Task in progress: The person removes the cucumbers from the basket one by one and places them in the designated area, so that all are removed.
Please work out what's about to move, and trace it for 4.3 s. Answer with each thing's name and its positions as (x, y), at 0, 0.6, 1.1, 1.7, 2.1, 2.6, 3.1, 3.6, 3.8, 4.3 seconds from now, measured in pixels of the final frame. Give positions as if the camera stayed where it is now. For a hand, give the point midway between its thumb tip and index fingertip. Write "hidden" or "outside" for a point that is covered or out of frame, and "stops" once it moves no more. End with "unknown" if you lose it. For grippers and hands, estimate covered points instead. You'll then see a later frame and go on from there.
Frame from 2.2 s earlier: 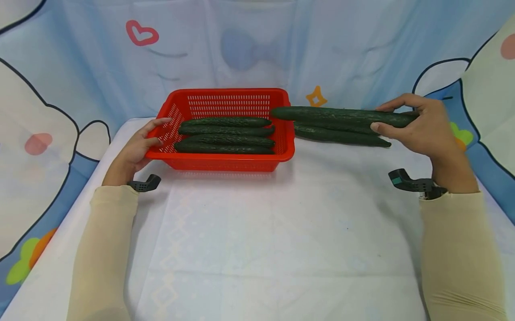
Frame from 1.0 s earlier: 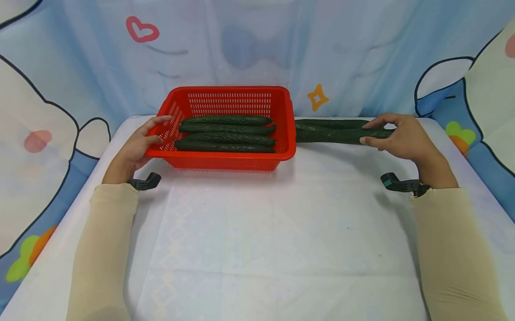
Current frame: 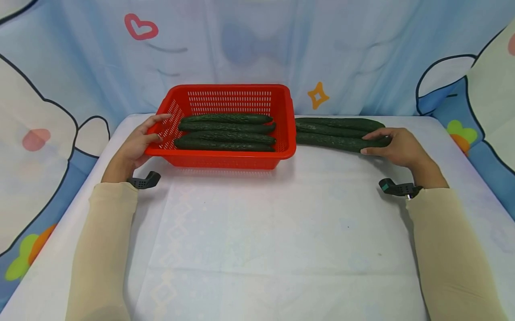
right hand: (373, 145) (373, 144) (374, 142) (373, 142) (373, 141) (369, 139) (350, 136) (326, 142) (315, 144) (279, 147)

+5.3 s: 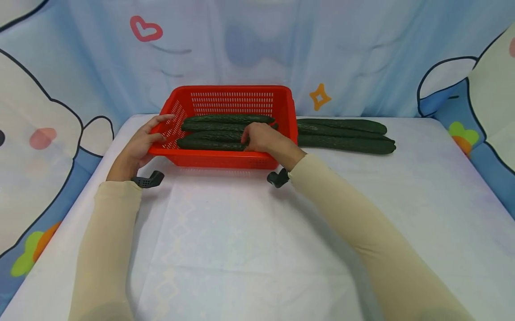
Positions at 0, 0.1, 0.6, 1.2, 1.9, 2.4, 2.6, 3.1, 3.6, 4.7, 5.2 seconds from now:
dark green cucumber: (225, 146) (225, 146) (223, 148) (219, 149) (225, 149) (225, 147) (225, 147) (225, 141) (228, 134) (223, 120) (223, 117)
right hand: (257, 148) (258, 147) (259, 150) (261, 153) (257, 146) (254, 145) (254, 145) (251, 139) (249, 133) (251, 122) (252, 120)

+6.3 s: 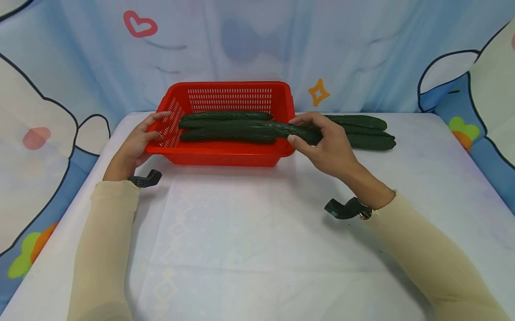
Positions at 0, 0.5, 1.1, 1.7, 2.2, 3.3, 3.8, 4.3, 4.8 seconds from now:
dark green cucumber: (262, 130) (289, 129) (334, 121) (367, 116) (358, 133) (344, 147) stops
right hand: (304, 132) (332, 132) (374, 120) (411, 115) (392, 130) (370, 148) (369, 151) stops

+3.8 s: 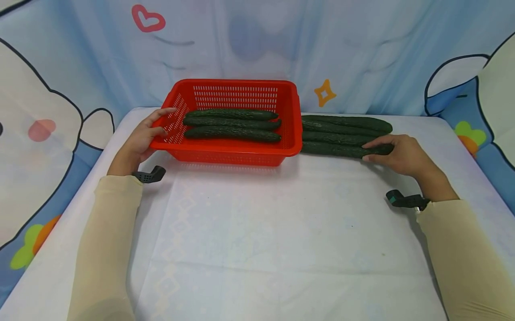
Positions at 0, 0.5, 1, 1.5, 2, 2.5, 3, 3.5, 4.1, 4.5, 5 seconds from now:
right hand: (374, 153) (374, 155) (375, 155) (375, 153) (376, 155) (374, 156) (373, 157) (375, 155) (374, 152) (357, 149) (316, 155)

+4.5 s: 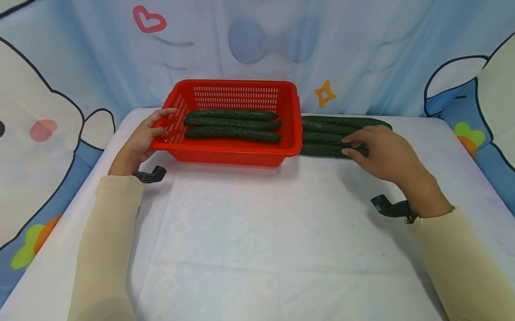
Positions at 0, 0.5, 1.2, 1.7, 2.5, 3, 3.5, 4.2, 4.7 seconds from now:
dark green cucumber: (233, 133) (233, 133) (233, 133) (233, 133) (231, 137) (230, 144) stops
right hand: (357, 149) (316, 156) (259, 141) (257, 137) (260, 141) (261, 147) (261, 147) (260, 146) (257, 139)

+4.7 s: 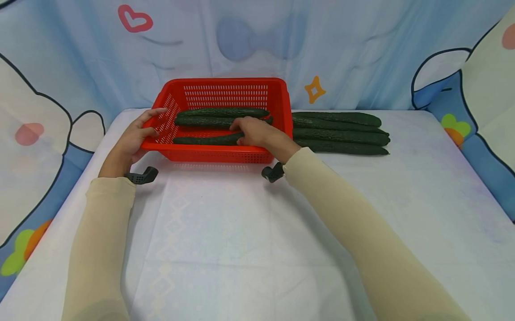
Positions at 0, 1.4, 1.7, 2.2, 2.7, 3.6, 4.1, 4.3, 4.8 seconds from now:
dark green cucumber: (222, 140) (222, 122) (224, 116) (235, 129) (256, 151) (326, 158) (336, 157) stops
right hand: (248, 136) (249, 118) (256, 115) (277, 128) (299, 149) (360, 151) (367, 154) (366, 154) (363, 157)

